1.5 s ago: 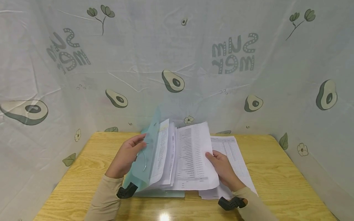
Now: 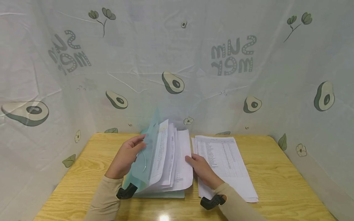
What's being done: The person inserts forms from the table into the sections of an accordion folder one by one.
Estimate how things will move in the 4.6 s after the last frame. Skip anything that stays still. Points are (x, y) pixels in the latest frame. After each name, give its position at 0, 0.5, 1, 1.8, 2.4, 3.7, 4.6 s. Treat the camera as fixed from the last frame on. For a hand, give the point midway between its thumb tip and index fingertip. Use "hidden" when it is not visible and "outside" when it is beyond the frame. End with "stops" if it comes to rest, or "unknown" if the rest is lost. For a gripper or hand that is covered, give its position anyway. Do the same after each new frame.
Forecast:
right hand: (188, 157) (193, 165) (185, 165) (185, 164) (183, 165) (241, 161) (247, 166)

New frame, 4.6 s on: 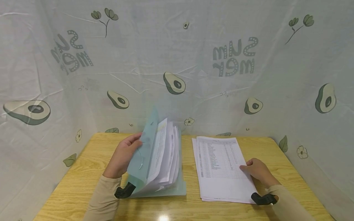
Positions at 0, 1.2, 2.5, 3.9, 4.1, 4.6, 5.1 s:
printed form with wide grid table: (222, 166) (223, 163) (220, 151) (211, 156) (210, 156) (205, 156) (205, 161)
right hand: (247, 167) (245, 161) (243, 153) (235, 162) (234, 162) (229, 162) (229, 164)

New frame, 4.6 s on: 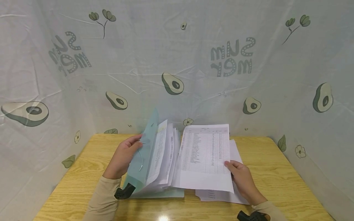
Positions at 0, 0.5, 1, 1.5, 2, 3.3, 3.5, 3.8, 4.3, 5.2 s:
printed form with wide grid table: (204, 157) (204, 161) (203, 155) (201, 160) (198, 160) (190, 161) (188, 162) (186, 163) stops
right hand: (228, 162) (227, 164) (225, 159) (223, 162) (217, 161) (198, 161) (195, 161) (192, 161) (198, 163) (197, 165)

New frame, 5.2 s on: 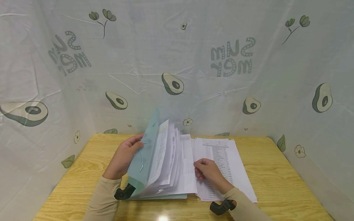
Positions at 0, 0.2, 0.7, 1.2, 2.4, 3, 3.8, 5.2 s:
printed form with wide grid table: (186, 165) (186, 165) (184, 166) (181, 167) (180, 170) hidden hidden hidden
right hand: (197, 165) (196, 165) (192, 166) (188, 166) (215, 159) (225, 158) (230, 164) (240, 168)

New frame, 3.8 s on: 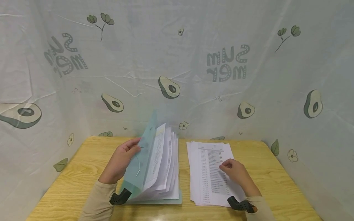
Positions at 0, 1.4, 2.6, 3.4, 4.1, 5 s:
printed form with shaded table: (212, 172) (212, 172) (210, 171) (208, 169) (207, 155) (211, 153)
right hand: (225, 167) (235, 171) (232, 161) (227, 160) (228, 153) (234, 151)

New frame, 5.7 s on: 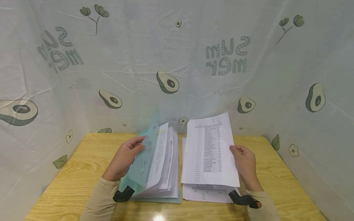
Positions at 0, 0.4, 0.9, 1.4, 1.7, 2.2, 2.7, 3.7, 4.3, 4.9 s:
printed form with shaded table: (210, 150) (209, 150) (210, 145) (206, 143) (199, 143) (190, 146) (182, 147) (177, 146) (171, 150) (170, 151)
right hand: (234, 146) (234, 146) (236, 141) (231, 137) (224, 135) (215, 134) (206, 134) (200, 134) (191, 137) (196, 139)

